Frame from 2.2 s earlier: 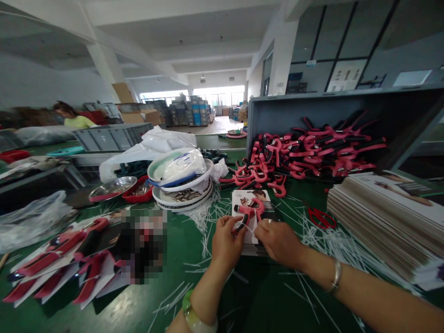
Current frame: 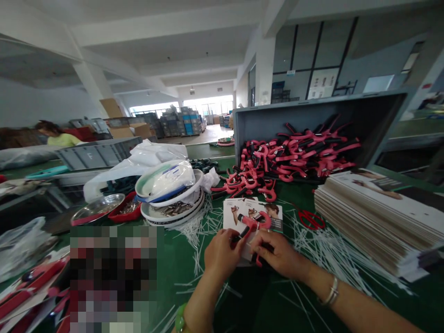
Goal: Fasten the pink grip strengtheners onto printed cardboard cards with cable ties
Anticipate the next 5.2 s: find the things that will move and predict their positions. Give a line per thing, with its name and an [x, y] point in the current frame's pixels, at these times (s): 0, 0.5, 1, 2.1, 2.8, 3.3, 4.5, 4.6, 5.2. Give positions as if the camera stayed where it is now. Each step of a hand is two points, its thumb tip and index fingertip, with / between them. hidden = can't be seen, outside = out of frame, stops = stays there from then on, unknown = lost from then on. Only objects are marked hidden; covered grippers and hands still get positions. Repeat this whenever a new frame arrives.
pink and black grip strengthener: [255, 227] [255, 226] [256, 228] [257, 227] [252, 230] [249, 229] [107, 268] [107, 268] hidden
printed cardboard card: [259, 233] [263, 236] [263, 238] [265, 239] [257, 241] [255, 241] [118, 272] [118, 272] hidden
red scissors: [311, 220] [302, 216] hidden [282, 248] [267, 244] [259, 241] [305, 215] [317, 221] [317, 221]
printed cardboard card: [229, 213] [229, 213] [229, 213] [229, 213] [229, 213] [229, 213] [229, 213] [229, 213] [246, 227]
left hand: [243, 237]/[239, 236] [253, 236]/[250, 232] [255, 235]/[255, 238] [253, 234]/[254, 239] [238, 234]/[235, 231] [239, 233]/[237, 231] [168, 245]/[165, 235] [213, 237]/[207, 230] [234, 233]/[232, 231]
right hand: [258, 239]/[259, 247] [304, 222]/[305, 223] unknown

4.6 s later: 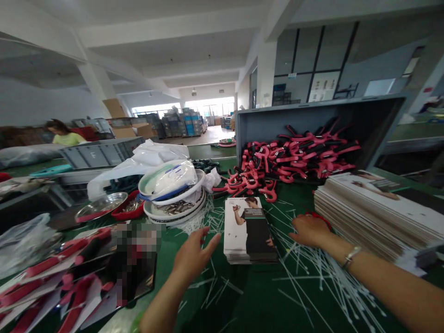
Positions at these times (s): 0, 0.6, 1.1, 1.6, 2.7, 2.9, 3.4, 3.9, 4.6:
printed cardboard card: [248, 227] [246, 226] [254, 232] [245, 228] [242, 229] [247, 233] [254, 238] [221, 229] [242, 226]
white cable tie: hidden [304, 220] [282, 224] [248, 217] [251, 228] [249, 229] [238, 224] [227, 219] [239, 237]
left hand: [214, 235]/[208, 229] [235, 231]/[233, 230] [250, 239]/[239, 225] [242, 234]/[235, 223] [245, 235]/[237, 222] [248, 237]/[240, 223] [239, 241]/[240, 227] [221, 231]/[225, 224] unknown
right hand: [290, 231]/[295, 231] [300, 208]/[301, 213] [279, 202]/[283, 203] [256, 217]/[257, 222] [262, 231]/[262, 237] [257, 232]/[257, 237] unknown

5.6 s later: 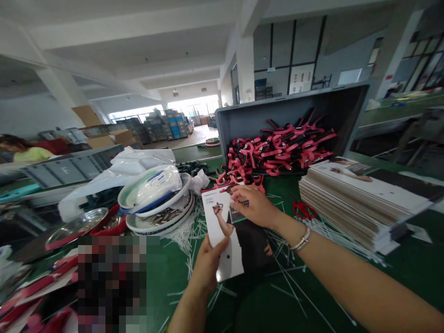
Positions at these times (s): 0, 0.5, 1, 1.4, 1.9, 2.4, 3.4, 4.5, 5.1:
printed cardboard card: [236, 232] [230, 235] [237, 231] [237, 230] [236, 229] [233, 231] [235, 228] [236, 223] [231, 223]
white cable tie: hidden hidden [296, 201] [296, 205] [252, 226] [233, 212] [250, 236] [254, 234] [219, 237]
left hand: [228, 238]/[221, 224] [220, 242]/[214, 226] [227, 245]/[218, 225] [225, 238]/[219, 229] [229, 238]/[231, 238] unknown
right hand: [238, 198]/[236, 199] [289, 227]/[291, 231] [292, 185]/[293, 186] [292, 183]/[294, 183] [248, 196]/[251, 197] [230, 216]/[219, 209] [242, 240]/[236, 243] [248, 238]/[242, 239] [242, 240]/[237, 226]

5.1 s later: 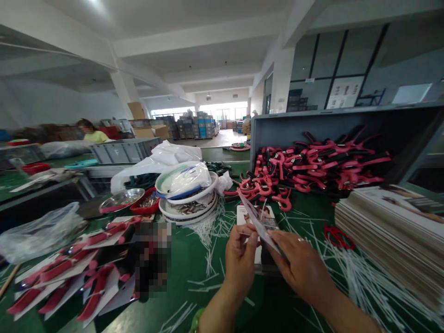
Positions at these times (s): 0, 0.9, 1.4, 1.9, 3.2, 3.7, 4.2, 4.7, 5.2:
printed cardboard card: [261, 228] [276, 222] [272, 225] [259, 227] [264, 237] [265, 237] [264, 237] [261, 237] [262, 241]
pink and black grip strengthener: hidden hidden hidden hidden [265, 190] [270, 189] [259, 219] [257, 227] [259, 234]
white cable tie: [264, 208] [264, 208] [264, 208] [264, 208] [264, 208] [264, 208] [261, 211] [259, 214] [257, 216]
white cable tie: [248, 239] [282, 241] [276, 243] [261, 239] [257, 249] [257, 249] [257, 249] hidden hidden
left hand: [257, 233]/[253, 237] [288, 229]/[283, 236] [283, 234]/[277, 240] [262, 243]/[258, 232] [248, 245]/[247, 228] [248, 245]/[248, 230] [248, 244]/[244, 225] [251, 247]/[249, 232] [243, 227]/[246, 230]
right hand: [270, 248]/[265, 233] [287, 236]/[277, 232] [283, 240]/[275, 237] [279, 251]/[267, 236] [263, 195]/[255, 193] [269, 188]/[267, 183] [278, 225]/[263, 223] [269, 240]/[262, 238] [264, 226]/[265, 231]

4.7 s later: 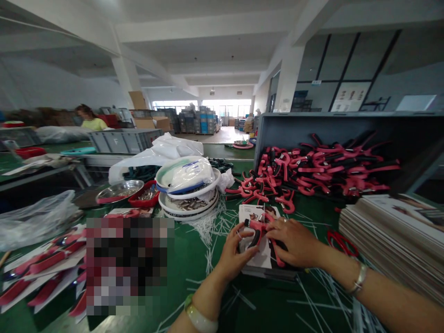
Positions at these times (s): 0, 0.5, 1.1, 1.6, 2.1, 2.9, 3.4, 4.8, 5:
white cable tie: [264, 218] [264, 218] [275, 224] [273, 225] [272, 224] [273, 223] hidden hidden hidden
white cable tie: hidden hidden hidden hidden hidden hidden hidden [249, 261] [251, 250]
left hand: [256, 249]/[253, 234] [248, 228]/[251, 232] [267, 224]/[271, 224] [265, 225]/[271, 225] [265, 225]/[270, 226] [266, 224]/[271, 223] [267, 231]/[271, 228] [248, 249]/[244, 245] [249, 248]/[250, 247]
right hand: [275, 244]/[267, 241] [270, 229]/[270, 234] [272, 225]/[271, 229] [269, 228]/[269, 232] [269, 227]/[270, 233] [269, 228]/[267, 227] [263, 227]/[260, 227] [275, 259]/[269, 257] [268, 257]/[262, 255]

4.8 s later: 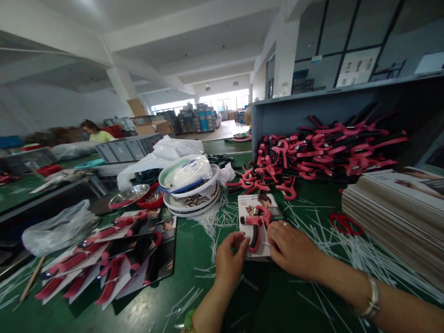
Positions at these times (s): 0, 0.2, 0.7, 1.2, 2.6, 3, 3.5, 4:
white cable tie: [248, 247] [250, 237] [255, 229] [258, 232] [253, 231] [250, 229] [255, 231] [258, 235]
left hand: [246, 237]/[243, 233] [247, 235]/[249, 234] [246, 233]/[253, 227] [249, 234]/[256, 230] [246, 232]/[245, 231] [247, 230]/[247, 227] [255, 231]/[247, 229] [254, 230]/[250, 230]
right hand: [272, 243]/[267, 242] [265, 241]/[260, 241] [260, 231]/[257, 221] [257, 234]/[250, 222] [263, 231]/[265, 241] [261, 232]/[257, 233] [261, 236]/[261, 241] [263, 240]/[264, 246]

